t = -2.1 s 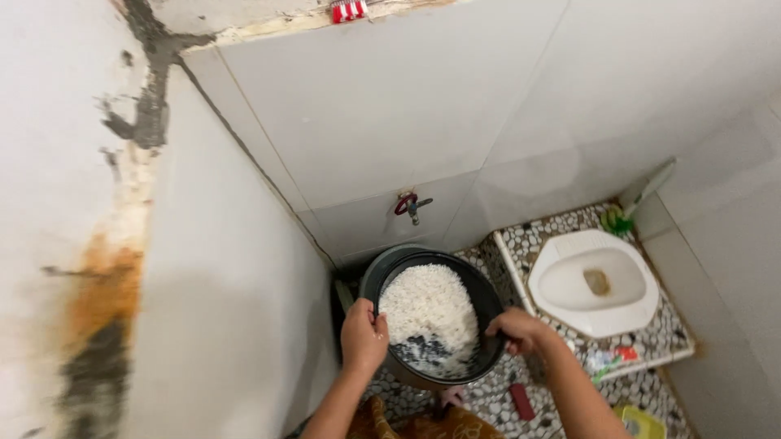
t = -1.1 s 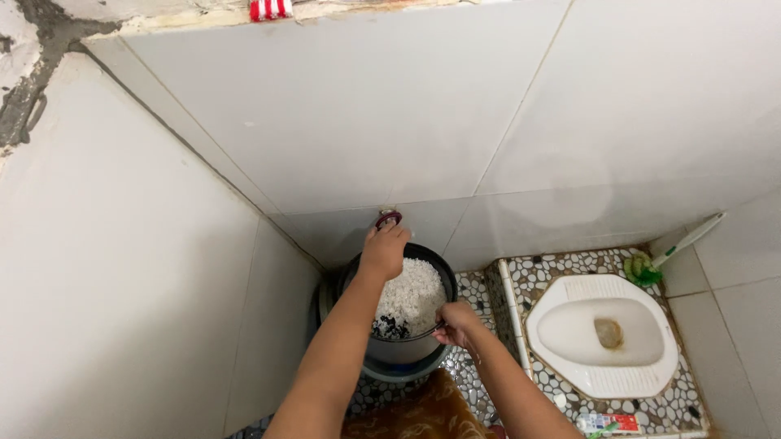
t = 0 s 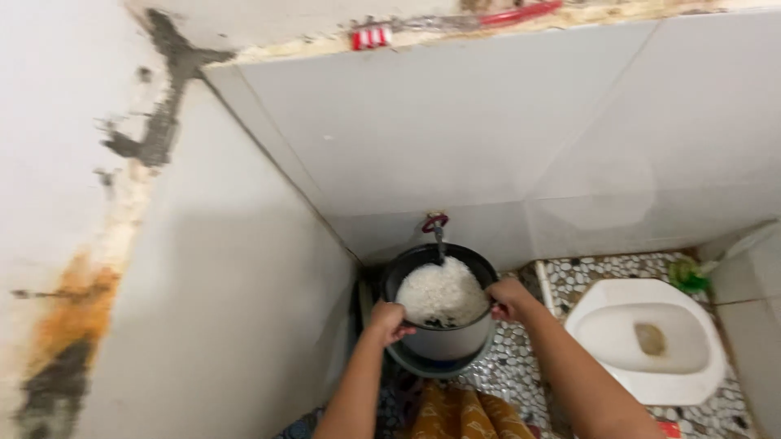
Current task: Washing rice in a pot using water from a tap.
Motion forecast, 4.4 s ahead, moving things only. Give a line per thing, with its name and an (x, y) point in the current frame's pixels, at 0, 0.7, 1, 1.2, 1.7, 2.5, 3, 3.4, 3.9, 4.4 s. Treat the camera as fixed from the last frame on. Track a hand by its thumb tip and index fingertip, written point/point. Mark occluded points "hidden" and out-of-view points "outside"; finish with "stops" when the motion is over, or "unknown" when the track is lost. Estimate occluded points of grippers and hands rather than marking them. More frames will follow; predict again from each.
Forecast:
black pot of rice: (441, 299) (421, 299) (414, 310) (413, 313) (398, 304) (397, 309) (402, 298) (414, 288) (403, 310) (397, 306)
left hand: (402, 312)/(404, 308) (388, 323)/(390, 313) (382, 337)/(382, 329) (379, 343)/(375, 333) (377, 336)/(366, 331) (382, 348)/(368, 335) (383, 341)/(369, 327) (378, 318)/(353, 324) (363, 322)/(337, 319) (353, 330)/(346, 325)
right hand: (486, 296)/(490, 297) (471, 293)/(470, 292) (455, 295)/(454, 293) (454, 296)/(450, 294) (424, 292)/(446, 293) (423, 331)/(417, 336) (425, 332)/(420, 331) (436, 317)/(433, 319) (448, 314)/(446, 317) (437, 303)/(438, 304)

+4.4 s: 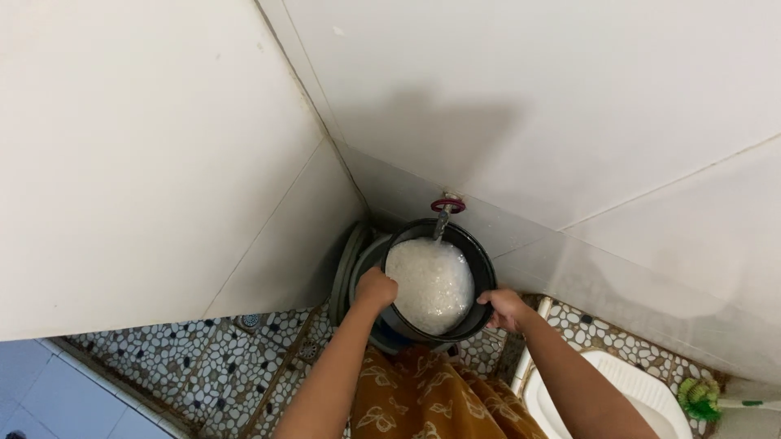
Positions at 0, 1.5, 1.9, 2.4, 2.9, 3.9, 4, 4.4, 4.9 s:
black pot of rice: (437, 282) (433, 281) (432, 274) (439, 285) (413, 286) (421, 279) (420, 278) (416, 281) (427, 277)
left hand: (386, 282)/(380, 274) (391, 303)/(376, 292) (382, 286)/(381, 267) (395, 276)/(379, 249) (404, 254)/(401, 251) (409, 311)/(423, 288) (401, 304)/(409, 267) (422, 283)/(427, 256) (404, 307)/(430, 283)
right hand: (478, 299)/(477, 300) (481, 277)/(474, 266) (481, 288)/(481, 278) (481, 308)/(480, 305) (460, 306)/(461, 293) (463, 311)/(468, 302) (463, 310)/(465, 302) (463, 311)/(463, 302) (470, 308)/(471, 298)

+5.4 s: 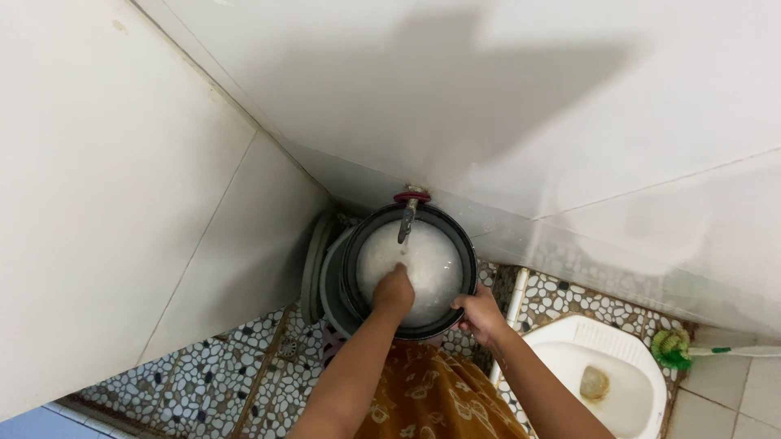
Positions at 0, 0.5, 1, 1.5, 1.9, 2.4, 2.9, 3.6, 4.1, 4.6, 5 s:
black pot of rice: (409, 270) (394, 278) (398, 276) (388, 283) (390, 281) (396, 280) (398, 279) (394, 285) (397, 287) (406, 283) (407, 286)
left hand: (403, 276)/(401, 269) (427, 283)/(397, 247) (414, 284)/(410, 282) (421, 280)/(410, 248) (424, 302)/(424, 297) (405, 289)/(387, 252) (411, 273)/(405, 280) (425, 306)/(435, 278) (412, 292)/(406, 285) (421, 291)/(398, 277) (425, 286)/(410, 281)
right hand: (454, 304)/(457, 293) (442, 310)/(444, 299) (446, 308)/(446, 298) (438, 312)/(438, 300) (436, 314)/(436, 304) (440, 310)/(442, 298) (443, 311)/(445, 301) (441, 315)/(441, 305) (443, 315)/(444, 304) (449, 318)/(450, 309) (451, 318)/(452, 309)

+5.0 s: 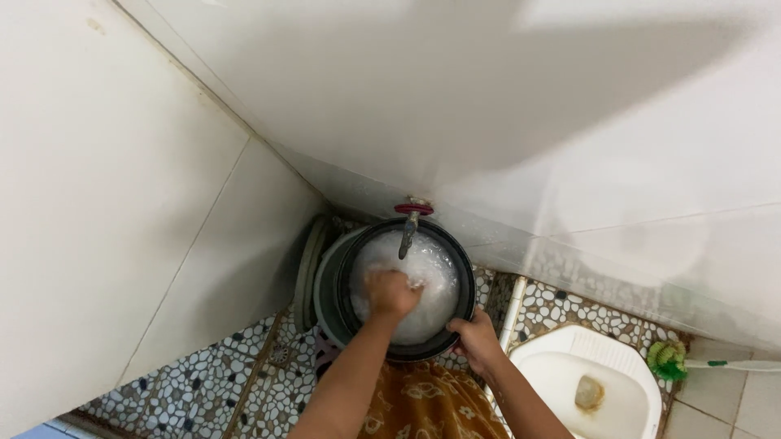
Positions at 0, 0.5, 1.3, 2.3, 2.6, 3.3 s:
black pot of rice: (405, 289) (402, 290) (405, 283) (406, 272) (408, 272) (353, 263)
left hand: (424, 289)/(408, 283) (437, 314)/(430, 279) (413, 303)/(405, 262) (423, 250)/(407, 227) (422, 272)/(415, 247) (335, 261)/(332, 247)
right hand: (450, 324)/(451, 314) (449, 325)/(448, 315) (450, 320)/(451, 309) (451, 310)/(452, 299) (451, 308)/(452, 298) (400, 284)/(401, 277)

